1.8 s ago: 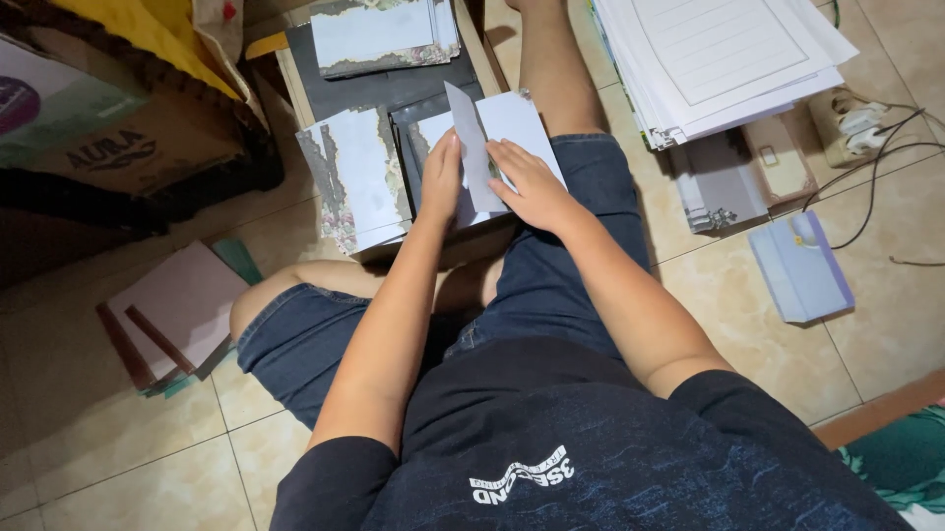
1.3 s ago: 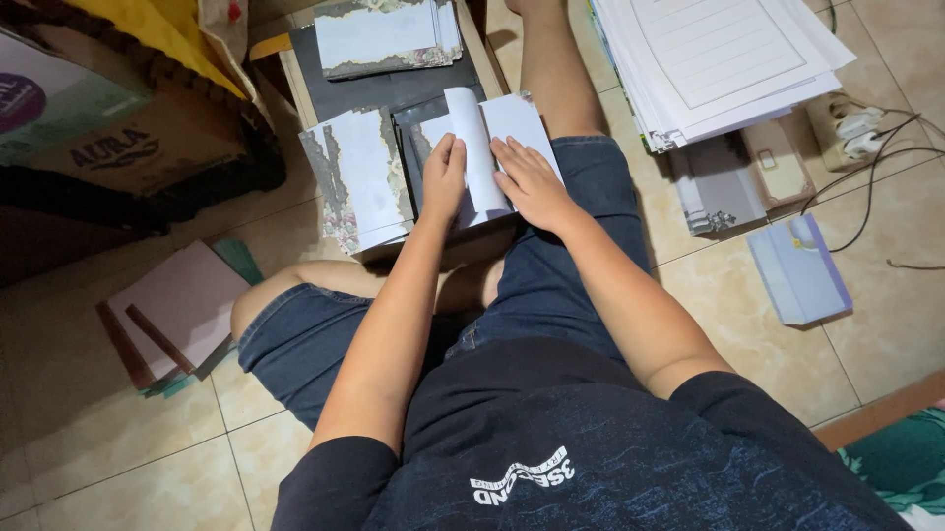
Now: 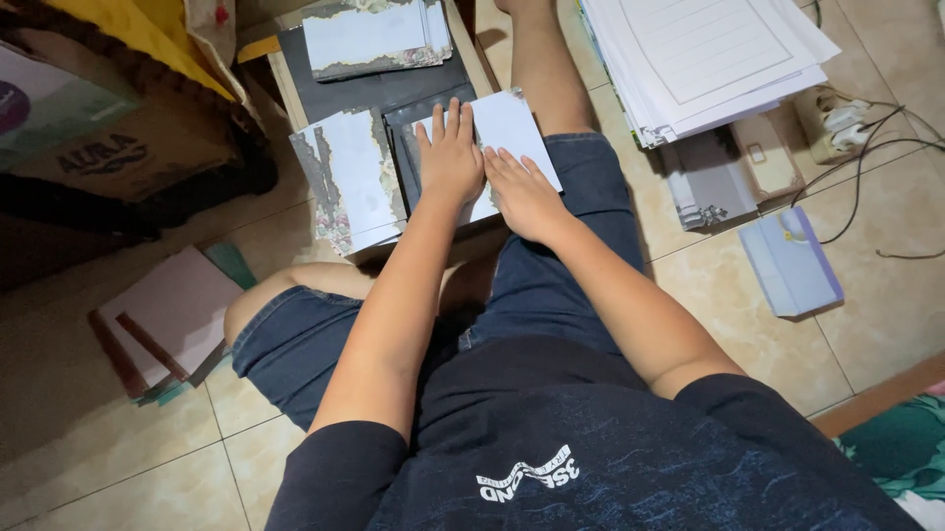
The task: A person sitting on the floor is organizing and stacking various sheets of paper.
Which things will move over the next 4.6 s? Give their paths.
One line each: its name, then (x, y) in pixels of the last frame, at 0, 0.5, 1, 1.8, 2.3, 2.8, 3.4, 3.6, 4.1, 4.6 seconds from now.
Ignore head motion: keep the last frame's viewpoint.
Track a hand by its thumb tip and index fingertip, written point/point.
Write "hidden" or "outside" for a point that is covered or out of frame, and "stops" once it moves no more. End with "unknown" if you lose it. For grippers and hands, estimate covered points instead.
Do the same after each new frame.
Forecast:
right hand: (503, 190)/(483, 157) (498, 180)/(478, 146) (496, 173)/(476, 141) (492, 166)/(480, 136) (497, 185)/(484, 152) (500, 185)/(478, 155) (496, 174)/(480, 140) (492, 159)/(477, 124) stops

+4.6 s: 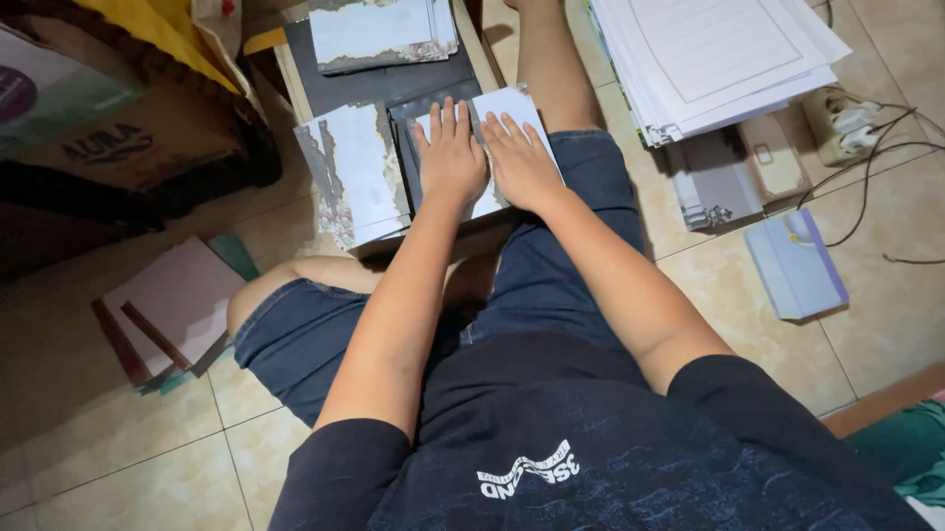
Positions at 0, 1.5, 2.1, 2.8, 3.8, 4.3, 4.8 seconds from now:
left hand: (472, 139)/(462, 106) (480, 146)/(465, 111) (484, 161)/(474, 125) (475, 137)/(459, 101) (475, 145)/(460, 109) (470, 152)/(454, 115) (477, 146)/(459, 112)
right hand: (498, 158)/(483, 124) (494, 169)/(487, 137) (494, 163)/(487, 128) (499, 184)/(491, 146) (500, 184)/(489, 148) (486, 163)/(472, 128) (488, 164)/(479, 130)

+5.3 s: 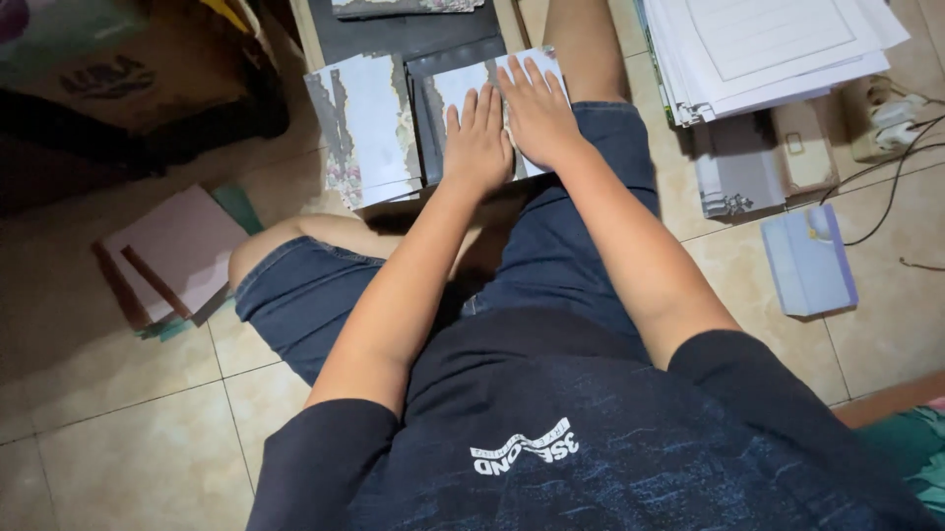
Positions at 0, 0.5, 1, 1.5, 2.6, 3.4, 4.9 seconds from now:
white card with grey floral border: (471, 125) (471, 129) (477, 122) (485, 130) (369, 133) stops
white card with grey floral border: (542, 62) (542, 62) (542, 62) (542, 62) (503, 107) (507, 117) (469, 132)
left hand: (504, 134)/(490, 93) (504, 138)/(492, 96) (538, 191)/(529, 142) (520, 189)/(545, 147) (529, 134)/(535, 127) (500, 106)/(505, 123) (499, 111)/(487, 74)
right hand: (514, 110)/(504, 69) (510, 99)/(498, 61) (553, 126)/(539, 104) (557, 129)/(546, 111) (552, 117)/(575, 109) (533, 151)/(540, 120) (517, 147)/(501, 110)

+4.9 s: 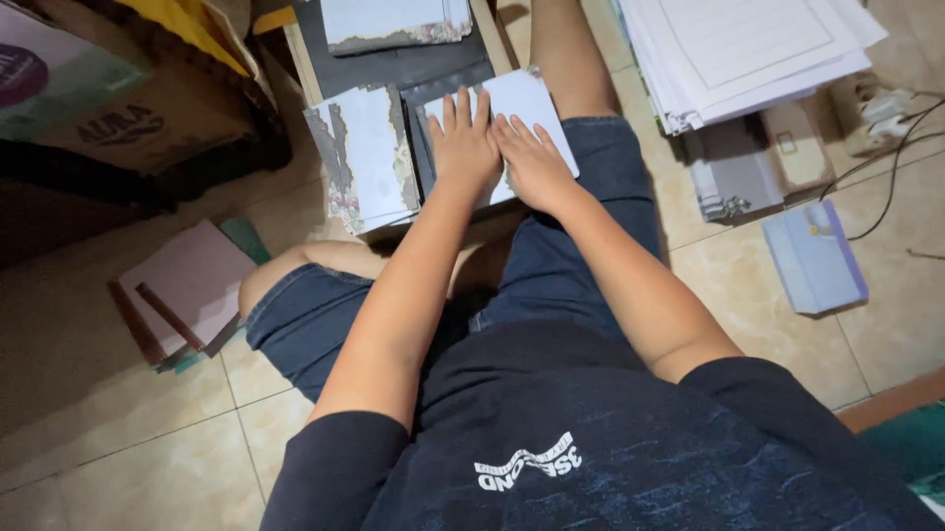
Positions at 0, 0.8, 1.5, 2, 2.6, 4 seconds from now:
left hand: (492, 128)/(479, 93) (488, 130)/(470, 92) (485, 123)/(475, 86) (492, 137)/(479, 97) (492, 139)/(479, 104) (483, 113)/(464, 74)
right hand: (512, 161)/(495, 127) (515, 158)/(508, 121) (514, 155)/(502, 115) (497, 141)/(498, 105) (504, 154)/(498, 117) (510, 164)/(501, 127)

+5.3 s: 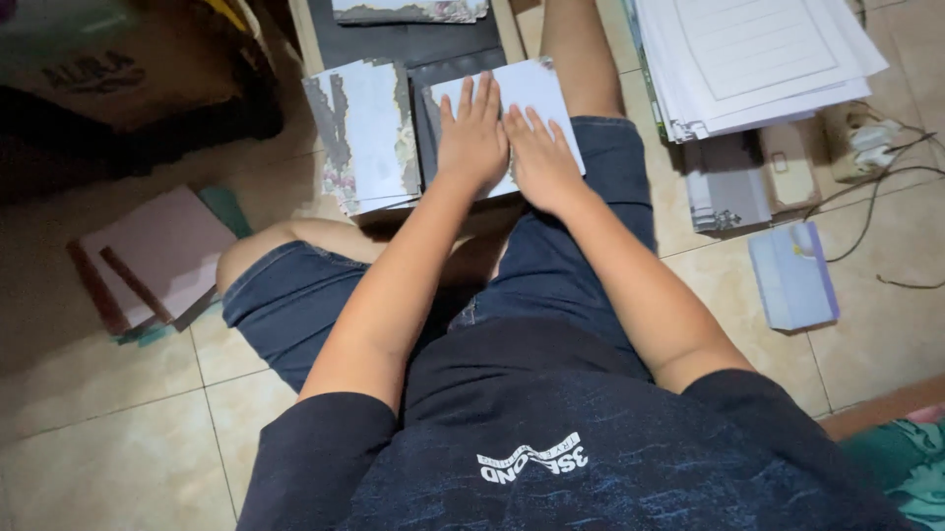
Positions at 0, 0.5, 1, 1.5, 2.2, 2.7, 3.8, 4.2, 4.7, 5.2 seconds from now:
white card with grey floral border: (468, 139) (473, 134) (481, 134) (482, 133) (374, 144) stops
white card with grey floral border: (534, 89) (534, 89) (534, 89) (534, 89) (534, 89) (509, 143) (512, 127) (516, 122) (510, 128) (471, 147)
left hand: (501, 125)/(489, 84) (500, 131)/(480, 91) (519, 169)/(516, 132) (497, 201)/(526, 170) (467, 216)/(466, 199) (538, 274)/(527, 275) (511, 128)/(515, 142) (511, 133)/(509, 140) (511, 133)/(510, 140) (502, 137)/(493, 110)
right hand: (520, 155)/(511, 116) (526, 167)/(506, 124) (528, 138)/(504, 106) (539, 136)/(539, 120) (540, 144)/(539, 130) (543, 149)/(569, 121) (529, 165)/(520, 146) (526, 176)/(527, 149) (528, 188)/(519, 152) (526, 182)/(509, 150)

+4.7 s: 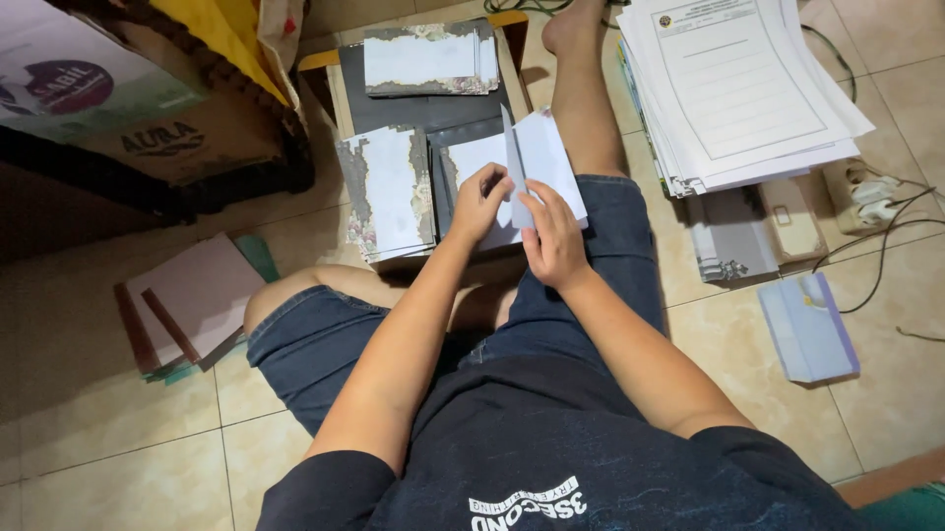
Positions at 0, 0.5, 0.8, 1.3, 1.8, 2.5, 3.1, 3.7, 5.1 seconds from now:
white card with grey floral border: (509, 173) (475, 190) (477, 192) (479, 194) (477, 195) (481, 189) (478, 186) (467, 183) (467, 188)
left hand: (511, 178)/(511, 184) (503, 182)/(495, 158) (504, 185)/(506, 156) (508, 181)/(503, 150) (504, 182)/(499, 151) (507, 182)/(503, 150) (505, 171)/(503, 138) (495, 178)/(486, 144) (500, 180)/(493, 146)
right hand: (528, 227)/(519, 194) (526, 222)/(510, 194) (530, 205)/(511, 172) (529, 199)/(516, 167) (525, 200)/(514, 169) (527, 201)/(517, 169) (523, 210)/(518, 174) (523, 214)/(505, 181) (516, 199)/(507, 167)

